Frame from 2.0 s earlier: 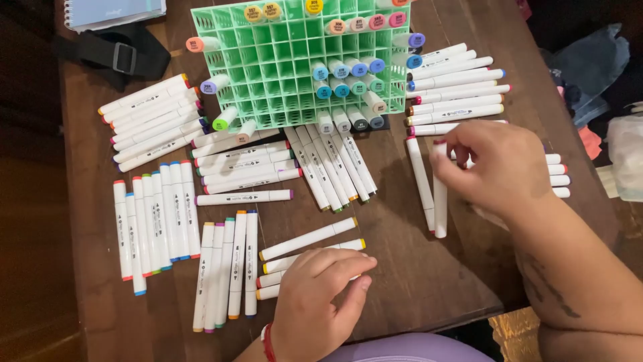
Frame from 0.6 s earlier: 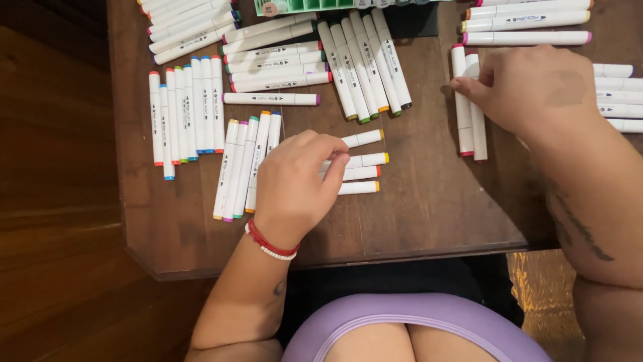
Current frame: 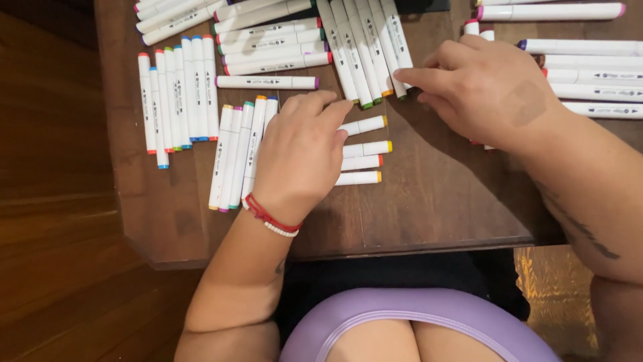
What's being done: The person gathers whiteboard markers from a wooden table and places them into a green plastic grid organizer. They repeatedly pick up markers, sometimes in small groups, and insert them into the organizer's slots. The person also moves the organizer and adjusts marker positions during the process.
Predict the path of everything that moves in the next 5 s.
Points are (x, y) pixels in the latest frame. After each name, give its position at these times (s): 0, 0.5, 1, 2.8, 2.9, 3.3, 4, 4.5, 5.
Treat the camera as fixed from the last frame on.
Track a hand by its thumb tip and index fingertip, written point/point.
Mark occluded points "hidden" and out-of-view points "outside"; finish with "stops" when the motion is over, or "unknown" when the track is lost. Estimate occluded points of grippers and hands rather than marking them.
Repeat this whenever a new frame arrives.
white markers with blue caps: hidden hidden hidden hidden (521, 36) (371, 129) (369, 25) (363, 37) (362, 36)
left hand: (335, 133)/(347, 108) (335, 129)/(346, 98) (333, 128)/(349, 96) (335, 109)/(342, 86) (331, 108)/(339, 85) (365, 139)/(370, 114) (329, 110)/(329, 75) (334, 112)/(338, 82) (339, 103)/(345, 74)
right hand: (425, 92)/(403, 77) (417, 99)/(407, 70) (412, 92)/(411, 60) unknown

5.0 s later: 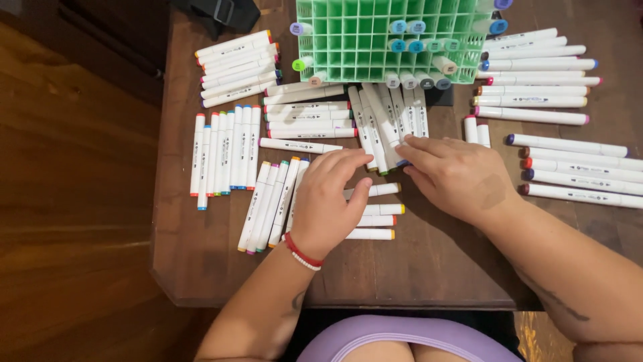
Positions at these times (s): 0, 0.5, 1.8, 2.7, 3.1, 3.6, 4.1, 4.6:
pair of white markers with teal-blue caps: (406, 45) (401, 48) (442, 149) (434, 128) stops
left hand: (366, 177)/(372, 156) (384, 59)/(404, 58) (456, 221)/(457, 216) (390, 232)/(409, 233) (392, 235)/(407, 235) (388, 216)/(403, 219) (389, 211)/(403, 214) (392, 210)/(403, 212)
right hand: (408, 167)/(402, 149) (416, 166)/(408, 150) (443, 162)/(434, 179) (441, 123)/(460, 120) (440, 120)/(461, 110) (449, 121)/(458, 127) (447, 129)/(449, 112) (443, 129)/(447, 107)

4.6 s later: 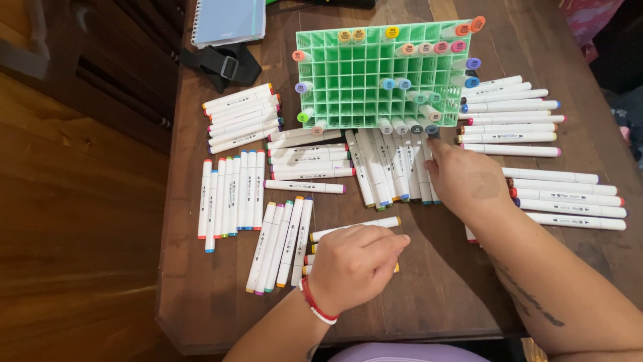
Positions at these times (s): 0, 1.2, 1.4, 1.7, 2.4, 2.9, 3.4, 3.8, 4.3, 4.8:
left hand: (394, 243)/(404, 245) (388, 242)/(400, 241) (388, 242)/(400, 241) (389, 243)/(402, 240) (391, 242)/(402, 242) (385, 234)/(394, 239) (384, 235)/(400, 236) (387, 228)/(397, 229) (387, 221)/(395, 223) (333, 125)/(296, 81)
right hand: (432, 165)/(433, 145) (433, 205)/(434, 167) (438, 206)/(434, 166) (436, 204)/(433, 162) (438, 205)/(432, 159) (439, 205)/(429, 164) (434, 202)/(427, 163) stops

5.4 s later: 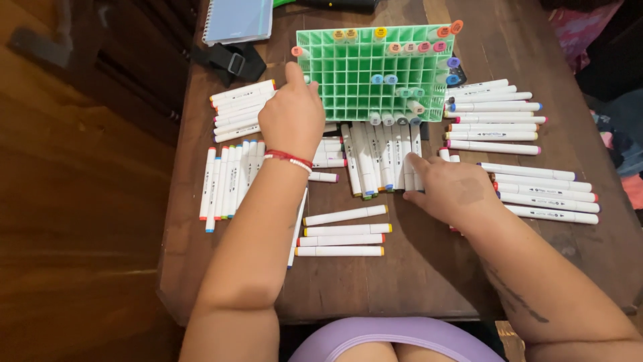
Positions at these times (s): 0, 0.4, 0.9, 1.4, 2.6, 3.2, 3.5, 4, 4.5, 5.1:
bunch of white markers with assorted colored caps: (305, 85) (293, 92) (413, 194) (415, 193) (420, 181) (426, 148) (444, 199) (455, 159) (471, 157) (458, 162)
left hand: (312, 86)/(296, 77) (289, 85)/(276, 92) (387, 186)/(367, 144) (362, 159)/(370, 156) (400, 140)/(401, 141) (338, 32)/(343, 35) (376, 158)/(389, 146) (372, 61)/(378, 19) (378, 38)/(388, 23) (390, 87)/(397, 70)
right hand: (409, 195)/(418, 167) (406, 196)/(414, 153) (407, 198)/(397, 182) (408, 166)/(394, 146) (416, 171)/(406, 157) (407, 165)/(424, 169) (395, 183)/(426, 180) (422, 170)/(426, 154) (428, 157)/(430, 153) (414, 168)/(423, 146)

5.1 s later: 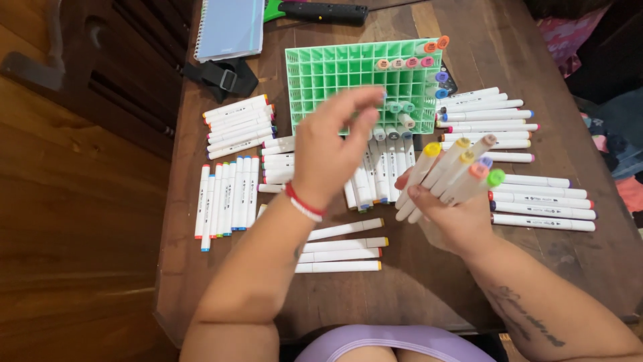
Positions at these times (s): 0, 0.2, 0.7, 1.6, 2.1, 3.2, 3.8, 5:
bunch of white markers with assorted colored caps: (449, 178) (461, 165) (469, 161) (391, 228) (426, 200) (438, 196) (420, 206) (408, 241)
left hand: (377, 108)/(383, 92) (380, 106)/(382, 84) (371, 116)/(373, 91) (382, 191)/(375, 156) (356, 197)/(344, 161) (378, 272)/(383, 226) (351, 183)/(350, 137) (357, 176)/(352, 164)
right hand: (405, 186)/(414, 163) (419, 167)/(426, 150) (426, 162)/(435, 145) (364, 231)/(362, 226) (392, 216)/(397, 184) (409, 229)/(413, 202) (398, 242)/(405, 214) (394, 223)/(398, 204)

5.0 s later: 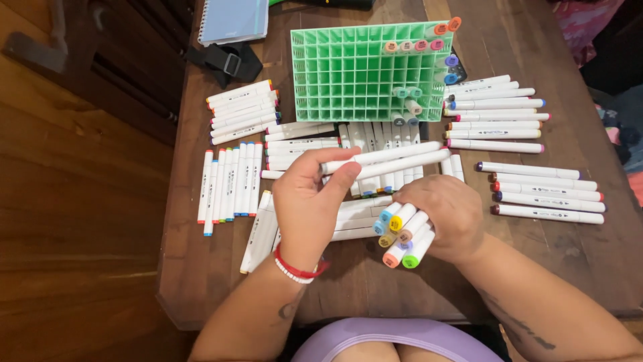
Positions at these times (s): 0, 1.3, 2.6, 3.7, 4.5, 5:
bunch of white markers with assorted colored caps: (405, 233) (477, 171) (450, 180) (398, 213) (412, 236) (426, 280)
left hand: (354, 166)/(349, 153) (432, 110)/(424, 87) (285, 211)/(287, 204) (379, 190)/(382, 196) (414, 265)/(399, 217) (428, 303)/(421, 251)
right hand: (391, 215)/(396, 195) (423, 185)/(446, 153) (408, 207)/(422, 169) (380, 240)/(381, 201) (398, 257)/(410, 215) (395, 298)/(414, 246)

